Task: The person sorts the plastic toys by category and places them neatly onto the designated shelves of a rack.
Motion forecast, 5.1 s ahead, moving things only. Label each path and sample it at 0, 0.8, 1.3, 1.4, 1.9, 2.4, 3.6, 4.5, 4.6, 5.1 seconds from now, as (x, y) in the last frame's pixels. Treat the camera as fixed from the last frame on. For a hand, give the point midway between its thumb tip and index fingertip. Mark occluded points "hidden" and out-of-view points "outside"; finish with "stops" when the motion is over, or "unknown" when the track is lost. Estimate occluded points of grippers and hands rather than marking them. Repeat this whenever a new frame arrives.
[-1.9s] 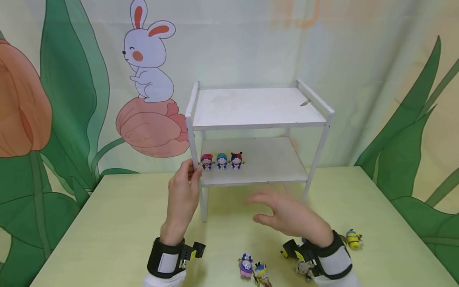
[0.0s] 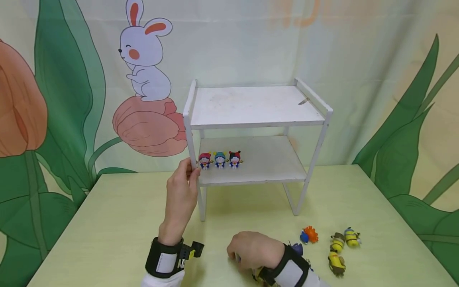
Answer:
purple-hatted Doraemon figurine: hidden hidden hidden hidden (245, 239) (259, 214) (262, 157) (250, 160) stops
right hand: (232, 250) (234, 246) (238, 242) (239, 242) (240, 232) (245, 211) (253, 152) (243, 152) stops

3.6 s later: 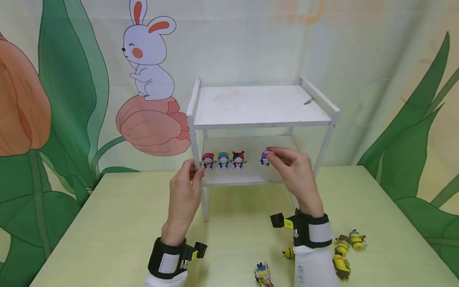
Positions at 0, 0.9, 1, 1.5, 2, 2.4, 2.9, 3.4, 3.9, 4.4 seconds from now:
purple-hatted Doraemon figurine: (266, 158) (253, 160) stops
right hand: (257, 153) (247, 152) (247, 152) (247, 152) (246, 151) (246, 152) (247, 148) (252, 148) (261, 152) (273, 159)

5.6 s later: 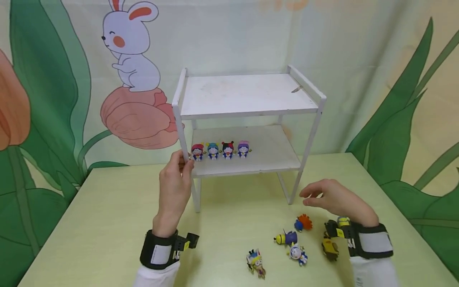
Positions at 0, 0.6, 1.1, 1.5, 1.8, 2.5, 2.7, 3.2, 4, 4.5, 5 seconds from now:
orange-maned Doraemon figurine: (303, 223) (302, 223) (302, 222) (304, 217) (302, 212) (294, 201) (286, 194) (276, 175) (267, 146) (266, 145) (263, 146)
right hand: (289, 196) (286, 217) (288, 217) (288, 211) (287, 206) (278, 194) (273, 189) (265, 172) (256, 144) (255, 142) (251, 143)

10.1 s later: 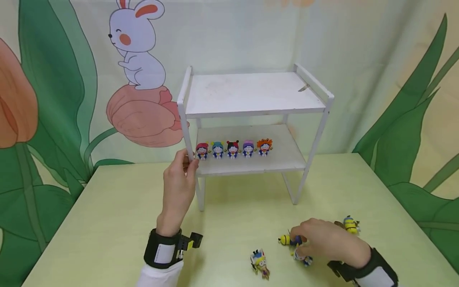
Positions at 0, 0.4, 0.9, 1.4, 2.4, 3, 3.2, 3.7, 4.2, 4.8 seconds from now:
white-hatted Doraemon figurine: (303, 256) (301, 258) (302, 256) (300, 243) (290, 163) (289, 143) (285, 140) (282, 142) (283, 144) (283, 147)
right hand: (282, 237) (282, 242) (284, 242) (282, 231) (277, 160) (277, 140) (273, 138) (269, 138) stops

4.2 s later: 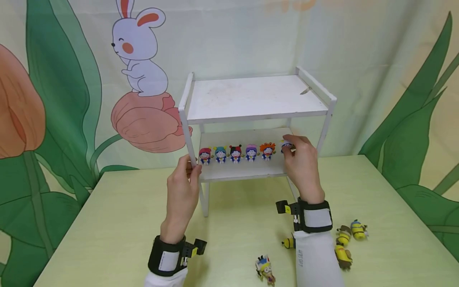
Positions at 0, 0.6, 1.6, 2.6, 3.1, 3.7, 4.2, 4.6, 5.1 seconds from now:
right hand: (273, 142) (273, 144) (273, 145) (268, 148) (274, 159) (275, 170) (279, 197) (274, 218) (277, 232)

